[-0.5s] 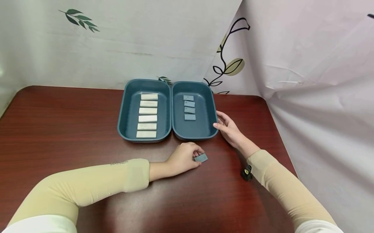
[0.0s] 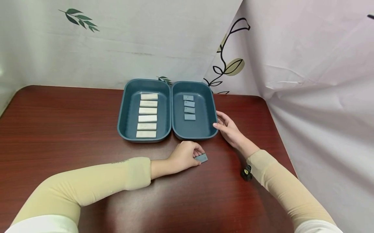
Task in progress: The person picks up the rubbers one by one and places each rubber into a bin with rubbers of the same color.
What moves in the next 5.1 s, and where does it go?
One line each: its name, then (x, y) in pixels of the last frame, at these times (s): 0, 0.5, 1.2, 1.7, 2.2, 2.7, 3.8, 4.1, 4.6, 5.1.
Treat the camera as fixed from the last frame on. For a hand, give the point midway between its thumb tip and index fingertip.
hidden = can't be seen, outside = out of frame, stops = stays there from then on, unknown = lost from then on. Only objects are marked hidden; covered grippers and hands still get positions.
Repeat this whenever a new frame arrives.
blue-gray rubber eraser: (202, 159) (202, 159) (202, 160) (202, 162) (203, 161) (201, 151) (193, 122) stops
left hand: (200, 161) (200, 161) (200, 163) (199, 165) (200, 163) (198, 152) (189, 123) stops

